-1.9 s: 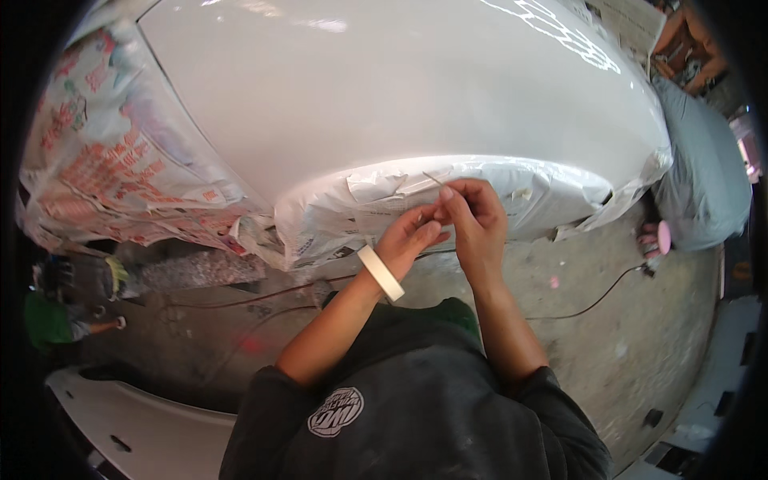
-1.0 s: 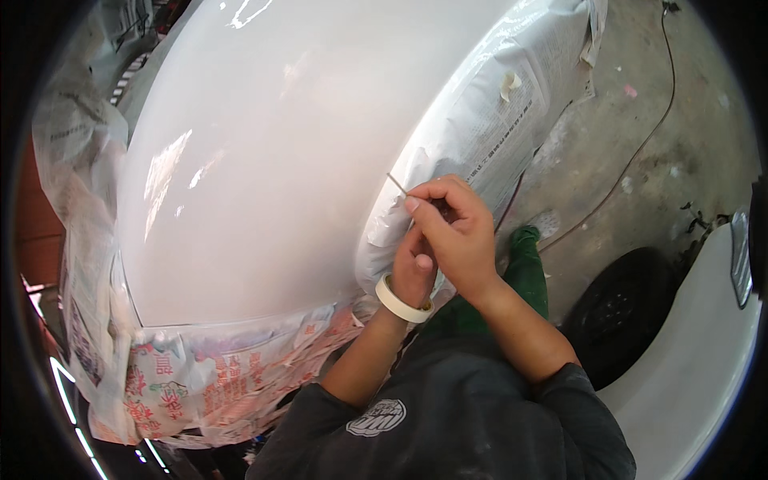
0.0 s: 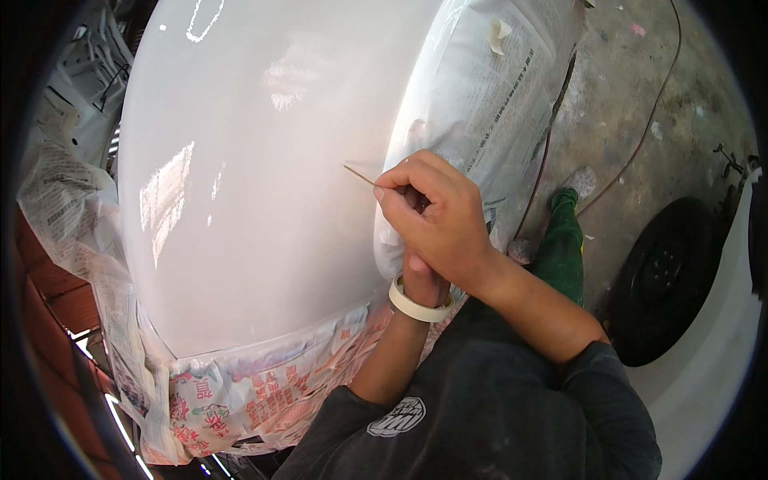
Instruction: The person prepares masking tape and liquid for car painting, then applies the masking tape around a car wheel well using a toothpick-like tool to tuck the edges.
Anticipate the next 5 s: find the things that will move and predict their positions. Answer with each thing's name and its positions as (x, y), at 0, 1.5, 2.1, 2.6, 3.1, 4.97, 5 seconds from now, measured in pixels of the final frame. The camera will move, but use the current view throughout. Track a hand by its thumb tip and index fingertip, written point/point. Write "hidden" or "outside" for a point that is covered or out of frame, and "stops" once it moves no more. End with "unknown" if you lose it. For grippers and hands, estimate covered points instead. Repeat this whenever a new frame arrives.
thin wooden toothpick: (359, 175) (358, 173) (355, 180) (356, 169) (353, 180) (455, 120) (455, 120)
roll of masking tape: hidden (418, 305) (419, 304) (416, 304) (416, 303) (566, 367) (611, 339)
right hand: (390, 195)/(391, 190) (386, 193)/(389, 189) (386, 193)/(389, 189) (386, 190)/(387, 185) (386, 192)/(385, 189) (601, 419)/(547, 298) (662, 384)/(565, 294)

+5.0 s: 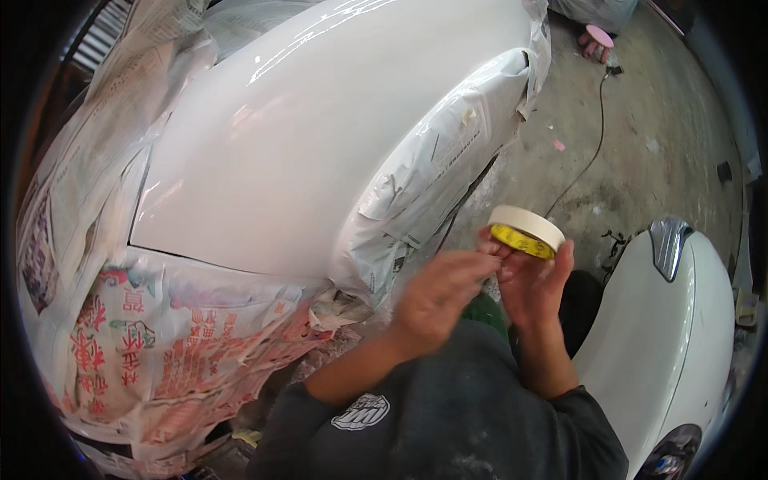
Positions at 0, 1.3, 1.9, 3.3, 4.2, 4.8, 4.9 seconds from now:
roll of masking tape: (526, 232) (518, 213) (538, 217) (432, 278) (416, 240) hidden hidden
small piece of masking tape: hidden hidden hidden (458, 235) (435, 220) (387, 155) (383, 154)
left hand: (474, 294)/(486, 253) (508, 246)/(506, 234) (526, 252)/(520, 242) (428, 257)/(438, 233) (420, 227)/(430, 216) (419, 214)/(426, 202) (417, 214)/(424, 202)
right hand: (563, 242)/(496, 220) (520, 253)/(514, 210) (544, 247)/(535, 221) (470, 229)/(466, 225) (441, 227)/(440, 216) (396, 163)/(402, 160) (393, 162)/(398, 159)

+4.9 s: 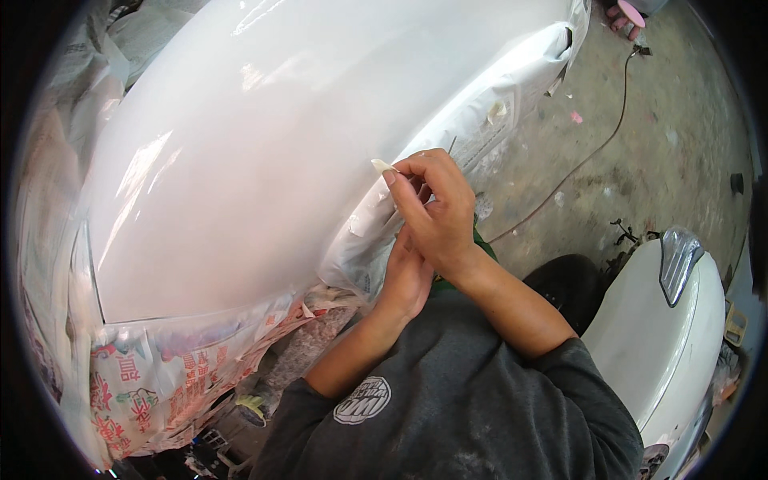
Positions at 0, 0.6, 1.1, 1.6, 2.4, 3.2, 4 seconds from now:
roll of masking tape: hidden hidden hidden hidden hidden (416, 247) (443, 297)
small piece of masking tape: (382, 167) (381, 159) (380, 156) (381, 176) (377, 165) (429, 270) (507, 199)
left hand: (422, 229)/(431, 207) (422, 228)/(429, 205) (421, 228)/(429, 206) (424, 231)/(432, 207) (422, 231)/(426, 209) (445, 259)/(458, 241) (466, 321)/(468, 301)
right hand: (394, 178)/(401, 174) (394, 172)/(399, 166) (392, 168)/(399, 164) (395, 183)/(402, 180) (391, 173)/(396, 171) (440, 271)/(444, 266) (500, 230)/(509, 207)

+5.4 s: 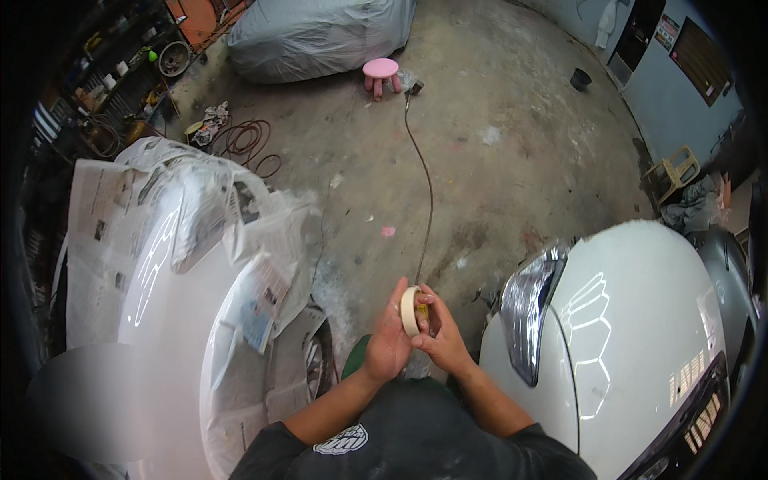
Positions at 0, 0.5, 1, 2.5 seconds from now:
roll of masking tape: (414, 311) (393, 124) (374, 99) (447, 105)
paint spray gun with air hose: (413, 91) (413, 91) (413, 91) (372, 47)
left hand: (389, 312)/(401, 282) (421, 107)/(435, 101) (414, 83)/(414, 87) (442, 91)/(440, 100)
right hand: (408, 339)/(423, 287) (406, 140)/(419, 127) (425, 96)/(426, 100) (381, 52)/(380, 56)

